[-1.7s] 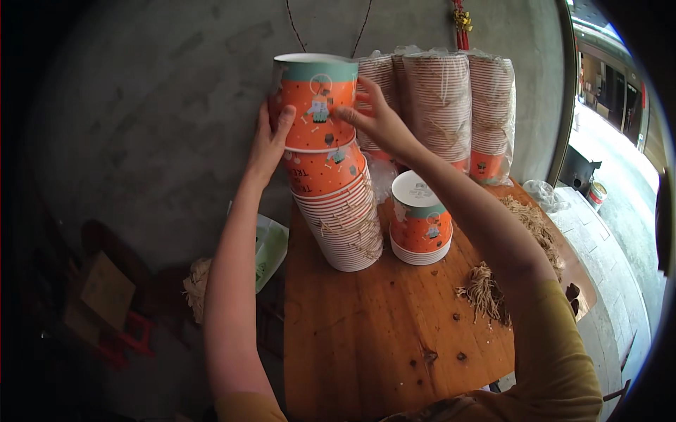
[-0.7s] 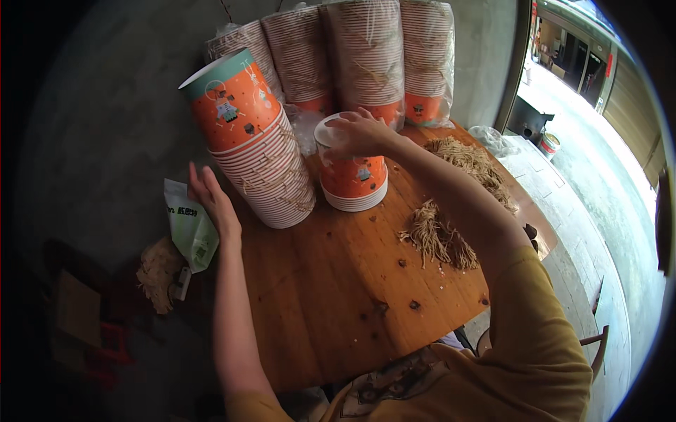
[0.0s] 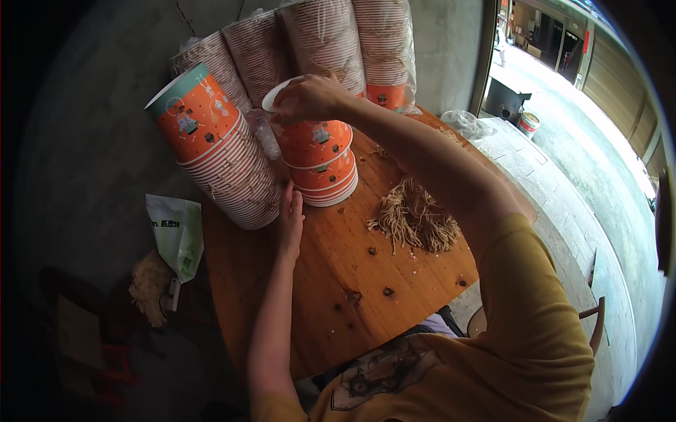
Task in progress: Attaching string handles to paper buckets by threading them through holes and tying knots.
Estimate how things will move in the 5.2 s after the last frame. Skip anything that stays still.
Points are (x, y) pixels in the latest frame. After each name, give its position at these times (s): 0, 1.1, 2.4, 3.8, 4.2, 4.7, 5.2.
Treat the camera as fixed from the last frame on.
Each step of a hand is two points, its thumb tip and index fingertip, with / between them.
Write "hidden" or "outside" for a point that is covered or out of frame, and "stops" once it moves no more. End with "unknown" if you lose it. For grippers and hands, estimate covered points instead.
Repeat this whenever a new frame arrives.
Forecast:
orange paper bucket with teal band: (308, 129) (335, 231) (327, 241) (321, 256) stops
piece of tan twine: hidden hidden (351, 249) (351, 273) (350, 272) (345, 264) (346, 263)
left hand: (296, 191)/(293, 182) (315, 240)/(312, 230) (302, 255)/(301, 218) (345, 281)/(343, 278) (341, 286)/(339, 284) (331, 283)/(319, 256) (332, 288)/(329, 255)
right hand: (277, 121)/(283, 99) (424, 257)/(422, 252) (360, 252)/(355, 247) (358, 272)/(360, 270) (356, 275)/(360, 268) (351, 269)/(360, 259) (348, 267)/(358, 260)

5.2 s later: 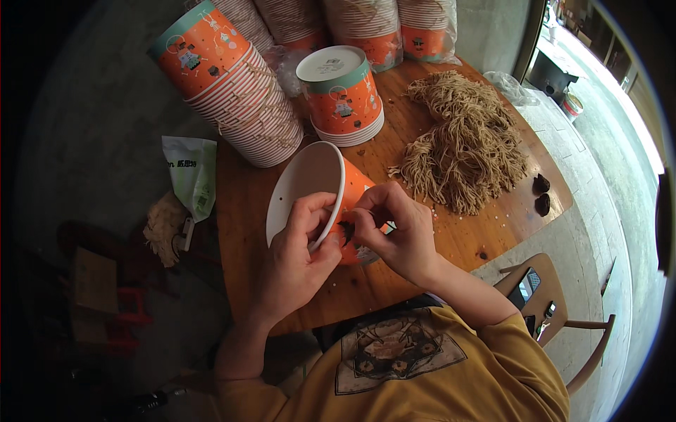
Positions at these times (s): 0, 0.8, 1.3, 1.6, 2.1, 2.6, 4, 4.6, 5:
orange paper bucket with teal band: (323, 203) (324, 204) (322, 203) (319, 202) (318, 202) (320, 201) (330, 208) (370, 195) (369, 188)
piece of tan twine: (352, 211) (356, 213) (351, 218) (346, 224) (340, 228) (346, 217) (370, 217) (424, 194) (422, 175)
left hand: (333, 238)/(333, 199) (338, 236)/(338, 196) (349, 233)/(345, 207) (342, 229)/(340, 223) (333, 233)/(331, 225) (336, 235)/(334, 226) (360, 217)/(365, 215) (411, 177)/(410, 177) (426, 176)/(429, 178)
right hand: (353, 216)/(366, 209) (360, 216)/(372, 211) (363, 212)/(364, 215) (356, 221)/(356, 221) (347, 236)/(352, 224) (357, 214)/(364, 212) (375, 218)/(381, 216) (453, 195)/(453, 189) (422, 154)/(418, 149)

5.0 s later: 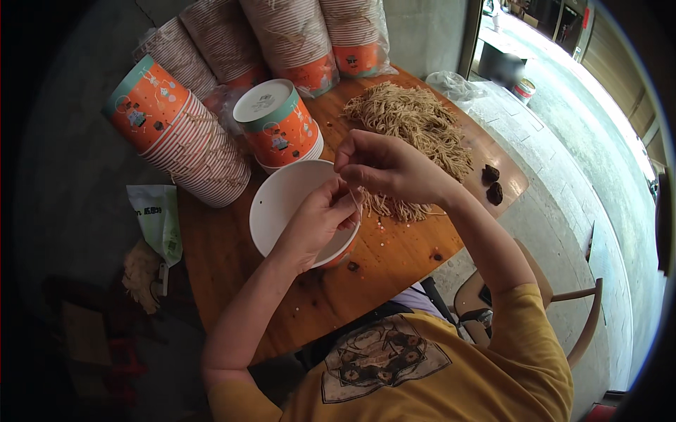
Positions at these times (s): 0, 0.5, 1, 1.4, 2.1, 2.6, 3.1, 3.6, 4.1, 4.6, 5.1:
piece of tan twine: (352, 194) (364, 199) (360, 197) (358, 207) (354, 204) (350, 208) (352, 213) (353, 208) stops
left hand: (358, 193)/(362, 195) (357, 199)/(362, 203) (354, 206)/(359, 205) (352, 218)/(352, 205) (349, 210)/(355, 188) (338, 215)/(339, 194) (346, 211)/(342, 204) (347, 209)/(346, 195) (348, 203)/(344, 185) (351, 203)/(347, 190) (354, 213)/(353, 197)
right hand: (345, 175)/(342, 171) (372, 195)/(378, 185) (353, 234)/(361, 226) (366, 212)/(368, 197) (360, 216)/(364, 203) (362, 211)/(367, 204) (359, 215)/(365, 205) (359, 208)/(365, 204) stops

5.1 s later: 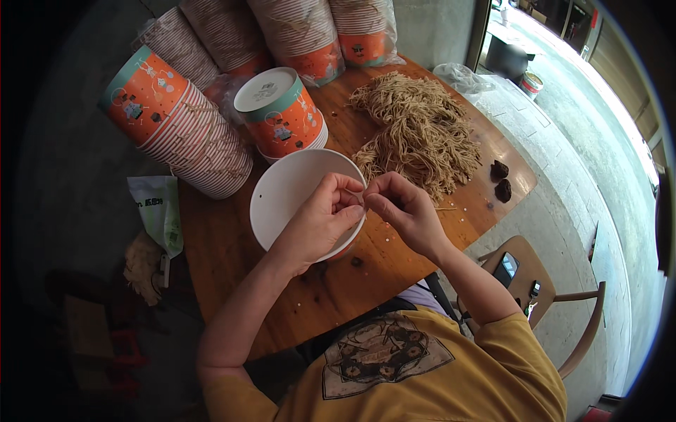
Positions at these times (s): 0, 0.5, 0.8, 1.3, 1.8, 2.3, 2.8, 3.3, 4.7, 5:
orange paper bucket with teal band: (308, 207) (308, 206) (307, 205) (315, 202) (304, 202) (312, 206) (320, 205) (314, 211) (288, 226) (275, 216)
piece of tan twine: (362, 202) (364, 207) (363, 211) (372, 210) (353, 221) (359, 237) (382, 244) (361, 258) (276, 228) (289, 207)
left hand: (359, 208)/(359, 191) (349, 200)/(349, 197) (349, 200)/(344, 198) (350, 241)/(345, 207) (349, 232)/(348, 220) (354, 246)/(358, 215) (368, 243)/(378, 222) (346, 244)/(347, 228) (332, 250)/(320, 228) (294, 255)/(299, 220)
right hand: (368, 200)/(369, 196) (376, 205)/(375, 204) (376, 217)/(375, 216) (386, 192)/(378, 188) (350, 212)/(339, 203) (370, 235)/(361, 227) (397, 262)/(392, 249) (379, 299)/(374, 297) (372, 160)/(356, 165) (340, 251)/(342, 239)

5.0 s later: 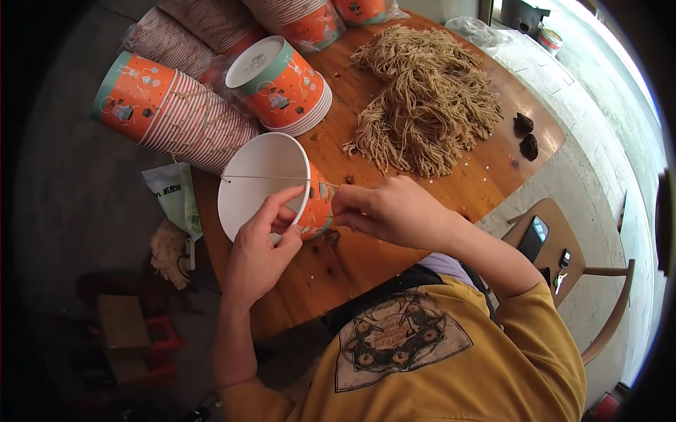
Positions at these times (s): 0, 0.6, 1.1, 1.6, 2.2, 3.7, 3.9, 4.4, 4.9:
orange paper bucket with teal band: (274, 190) (271, 188) (271, 186) (271, 186) (274, 187) (276, 186) (276, 185) (282, 183) (288, 180)
piece of tan twine: (286, 178) (282, 172) (277, 164) (278, 166) (285, 167) (254, 177) (253, 177) (262, 175) (269, 177)
left hand: (297, 228)/(300, 190) (291, 222)/(297, 185) (291, 221)/(298, 183) (294, 223)/(301, 183) (309, 194)/(312, 196) (321, 162)/(328, 162) (323, 163)/(329, 162) (328, 162)/(334, 165) (341, 155)/(344, 159)
right hand: (344, 221)/(345, 208) (328, 203)/(335, 195) (319, 199)/(329, 193) (316, 200)/(328, 196) (326, 202)/(332, 193) (307, 145)/(305, 136) (306, 146)/(301, 138) (312, 137)/(310, 125) (359, 168)/(365, 161)

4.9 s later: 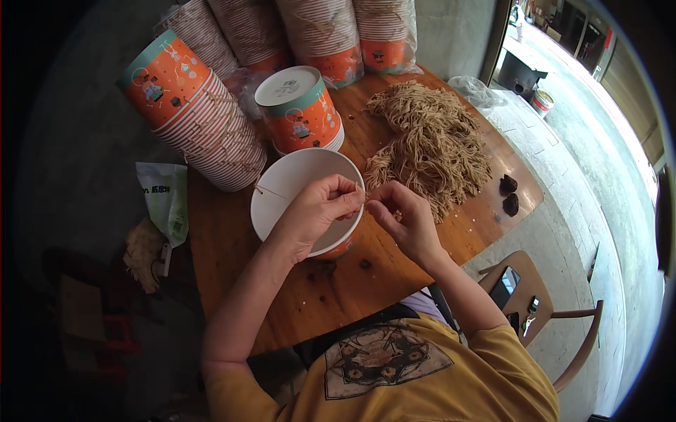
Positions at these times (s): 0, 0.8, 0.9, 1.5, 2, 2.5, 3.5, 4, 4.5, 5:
left hand: (361, 192)/(361, 196) (362, 194)/(364, 194) (363, 194)/(365, 193) (362, 202)/(359, 189) (364, 211)/(359, 191) (365, 213)/(358, 195) (355, 208)/(345, 189) (341, 207)/(338, 190) (353, 205)/(348, 198) (353, 203)/(350, 193)
right hand: (371, 206)/(376, 201) (361, 213)/(371, 210) (359, 216)/(368, 212) (373, 200)/(360, 188) (377, 205)/(377, 200) (378, 213)/(376, 205) (364, 218)/(369, 203) (367, 209)/(371, 201) (365, 209)/(369, 201) (364, 204)/(368, 201)

